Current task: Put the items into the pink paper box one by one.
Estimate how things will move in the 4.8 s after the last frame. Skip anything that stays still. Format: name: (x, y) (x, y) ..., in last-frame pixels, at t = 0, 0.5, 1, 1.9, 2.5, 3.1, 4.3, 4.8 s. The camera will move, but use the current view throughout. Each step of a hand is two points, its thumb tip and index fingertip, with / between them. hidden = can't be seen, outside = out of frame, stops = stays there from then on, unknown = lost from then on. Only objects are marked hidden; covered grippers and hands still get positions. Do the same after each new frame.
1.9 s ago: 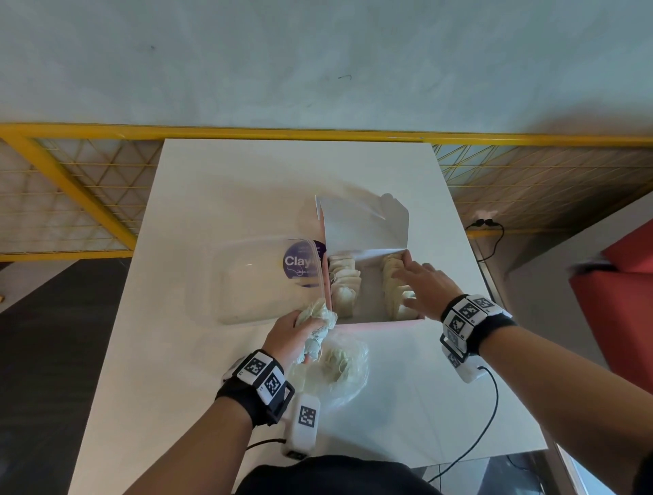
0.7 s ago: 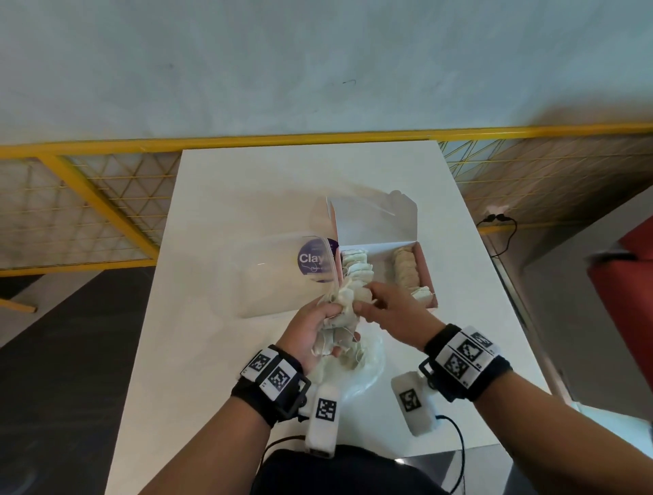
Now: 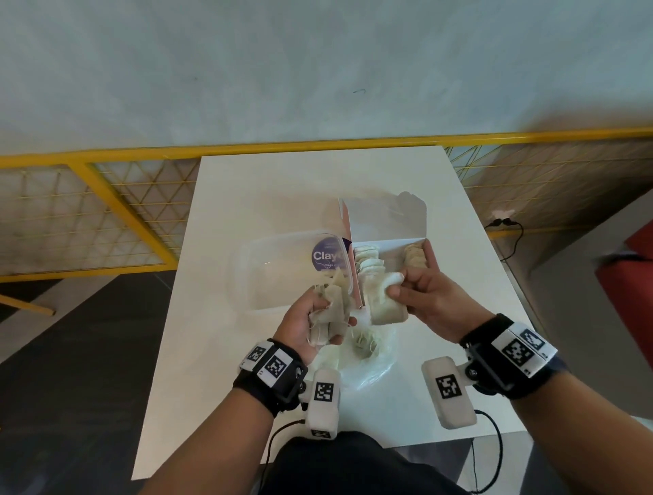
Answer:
bunch of white tea bags: (329, 313) (332, 306) (325, 302) (336, 298) (334, 298) (345, 297) (337, 294) (336, 294)
small stack of white tea bags: (387, 298) (361, 312) (373, 299) (374, 306) (394, 291) (388, 304) (383, 300) (380, 299)
left hand: (335, 301)/(342, 292) (356, 310)/(356, 295) (358, 315)/(345, 295) (367, 321)/(358, 306) (350, 298)/(354, 304) (359, 314)/(356, 303) (355, 287)/(353, 294) (360, 290)/(361, 295)
right hand: (386, 288)/(384, 290) (363, 304)/(365, 305) (376, 290)/(368, 288) (374, 301)/(372, 283) (394, 277)/(397, 283) (378, 295)/(371, 268) (383, 288)/(389, 284) (378, 286)/(364, 286)

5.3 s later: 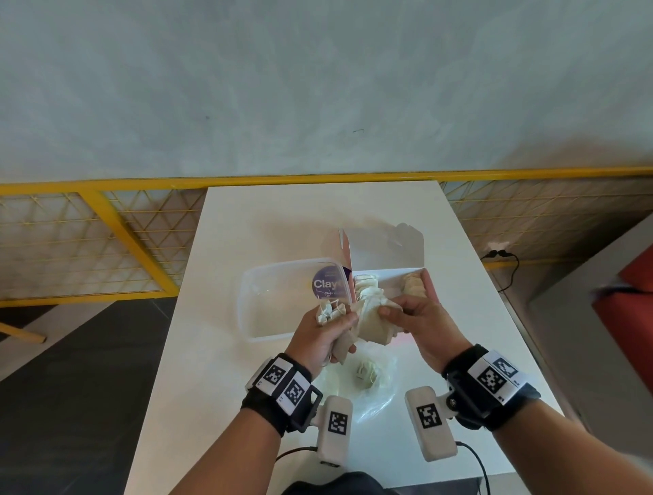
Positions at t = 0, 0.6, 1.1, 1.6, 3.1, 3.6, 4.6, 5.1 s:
bunch of white tea bags: (334, 318) (332, 318) (332, 316) (331, 317) (305, 314) (335, 295) (329, 310) (333, 317)
small stack of white tea bags: (377, 320) (373, 320) (371, 323) (376, 313) (402, 307) (384, 301) (377, 324) (367, 334)
left hand: (356, 316)/(357, 315) (351, 313)/(351, 319) (352, 309)/(351, 318) (348, 306)/(351, 310) (325, 300)/(321, 307) (363, 293)/(358, 302) (358, 301)/(358, 311) (331, 298)/(341, 305)
right hand: (382, 311)/(380, 311) (379, 313)/(384, 311) (373, 323)/(374, 312) (374, 305)/(376, 305) (400, 300)/(397, 299) (383, 294)/(376, 293) (377, 314)/(380, 315) (365, 330)/(373, 321)

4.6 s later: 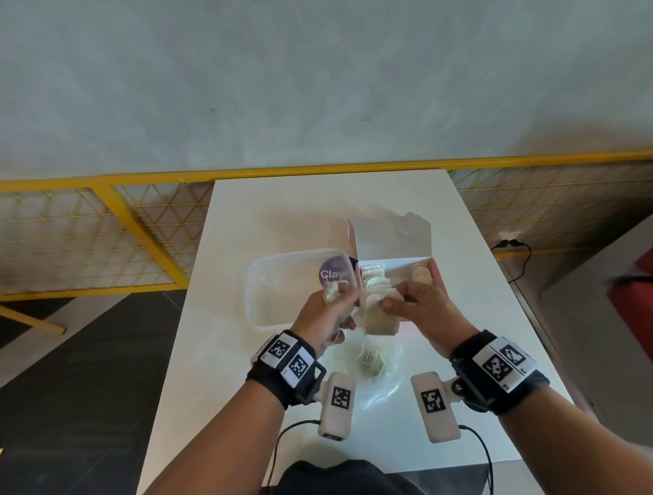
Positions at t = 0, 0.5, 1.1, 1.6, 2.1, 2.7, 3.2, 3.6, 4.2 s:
bunch of white tea bags: (334, 298) (339, 306) (328, 305) (324, 300) (331, 303) (335, 306) (340, 311) (351, 295) (361, 319)
small stack of white tea bags: (382, 312) (371, 322) (371, 327) (373, 336) (380, 339) (377, 328) (377, 320) (379, 306) (385, 306)
left hand: (363, 289)/(363, 300) (336, 287)/(346, 294) (351, 302)/(345, 304) (344, 294)/(337, 299) (353, 308)/(354, 295) (357, 312)/(352, 308) (368, 318)/(358, 313) (371, 299)/(368, 295) (367, 322)/(370, 310)
right hand: (382, 302)/(385, 303) (369, 317)/(377, 309) (369, 318)/(373, 312) (369, 328)/(363, 304) (374, 332)/(378, 328) (378, 322)/(384, 313) (375, 311)/(378, 308) (380, 304)/(381, 297) (388, 305)/(387, 297)

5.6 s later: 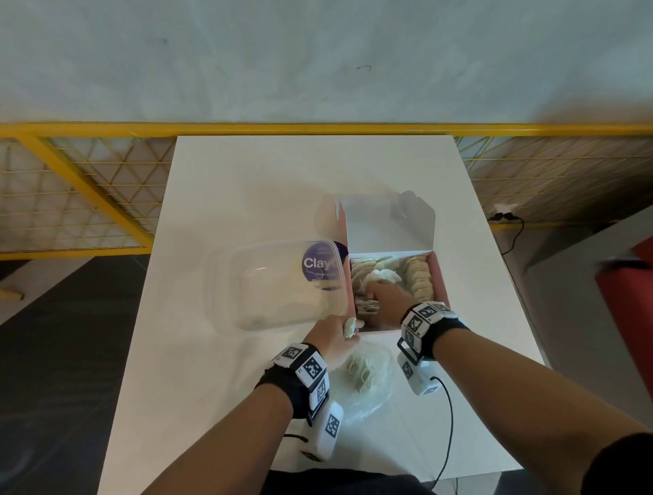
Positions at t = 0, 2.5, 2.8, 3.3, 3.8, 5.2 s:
bunch of white tea bags: (350, 328) (345, 328) (346, 328) (345, 329) (345, 328) (349, 310)
white tea bag: hidden hidden hidden (401, 253) (392, 309) (375, 320)
left hand: (356, 331)/(364, 321) (356, 334)/(365, 323) (354, 333)/(363, 328) (354, 334)/(363, 322) (354, 335)/(364, 323) (356, 327)/(351, 329)
right hand: (365, 313)/(365, 299) (381, 259)/(383, 264) (383, 256)/(381, 265) (403, 243)/(409, 251) (386, 299)/(386, 295) (380, 321)/(379, 316)

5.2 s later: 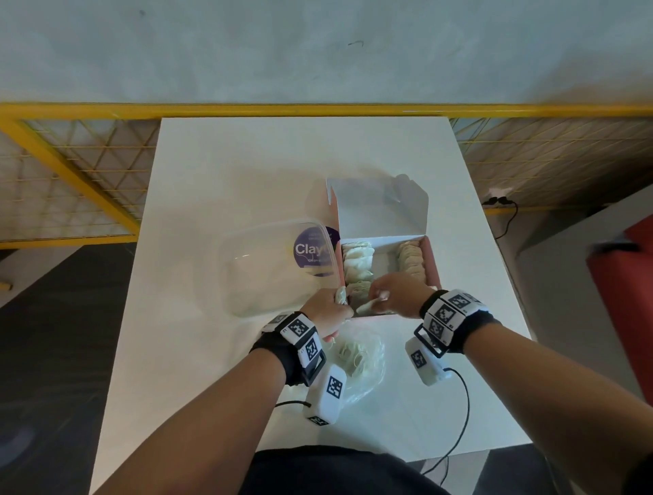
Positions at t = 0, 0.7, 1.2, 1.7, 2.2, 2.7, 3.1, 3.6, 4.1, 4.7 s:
bunch of white tea bags: (341, 296) (339, 296) (338, 297) (321, 301) (334, 323) (330, 321) (337, 319) (323, 323) (333, 328) (331, 324)
small stack of white tea bags: hidden hidden hidden hidden hidden (397, 318) (386, 331) (407, 333) (360, 369) (352, 369)
left hand: (347, 313)/(343, 314) (345, 310)/(353, 288) (346, 311)/(354, 292) (329, 266)/(340, 267) (333, 299)/(357, 282) (363, 316)/(362, 319) (366, 328)/(358, 328) (343, 314)/(349, 334) (326, 277)/(376, 291) (319, 293)/(343, 289)
right hand: (372, 306)/(371, 301) (379, 282)/(385, 266) (374, 278)/(370, 268) (368, 285)/(367, 266) (351, 308)/(362, 312) (396, 321)/(396, 285) (392, 335)/(397, 312) (379, 343)/(388, 345) (348, 354)/(348, 334) (340, 357)/(334, 328)

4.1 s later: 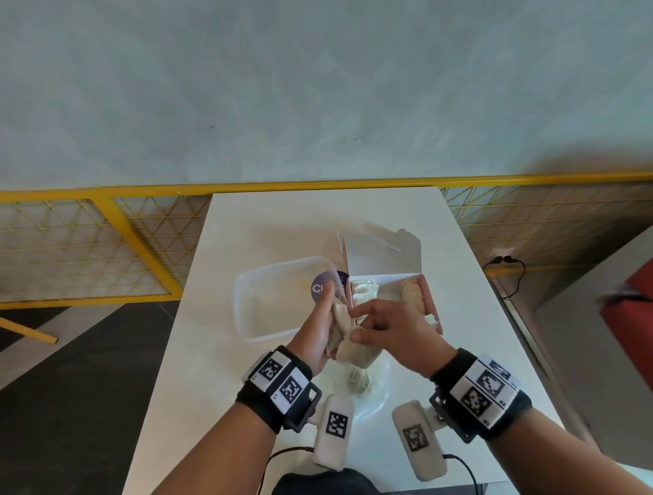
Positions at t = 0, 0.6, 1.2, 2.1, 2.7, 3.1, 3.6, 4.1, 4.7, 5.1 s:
bunch of white tea bags: (339, 320) (338, 320) (351, 334) (342, 325) (335, 328) (337, 323) (350, 322) (346, 316) (362, 318) (361, 315)
small stack of white tea bags: (359, 348) (353, 352) (385, 349) (370, 333) (366, 351) (359, 342) (385, 335) (367, 339) (374, 334) (365, 319)
left hand: (333, 278)/(372, 296) (328, 284)/(349, 301) (365, 340)/(362, 332) (355, 318)/(355, 327) (316, 281)/(339, 291) (328, 284)/(350, 289) (343, 332)/(347, 299) (351, 331)/(353, 317) (362, 323)/(362, 313) (353, 318)/(355, 315)
right hand: (350, 337)/(349, 320) (344, 341)/(340, 320) (367, 332)/(367, 328) (366, 314)/(370, 311) (356, 345)/(348, 322) (348, 329)/(354, 330) (373, 322)/(371, 313) (358, 325)/(360, 319) (371, 319)/(377, 323) (366, 324)/(367, 300)

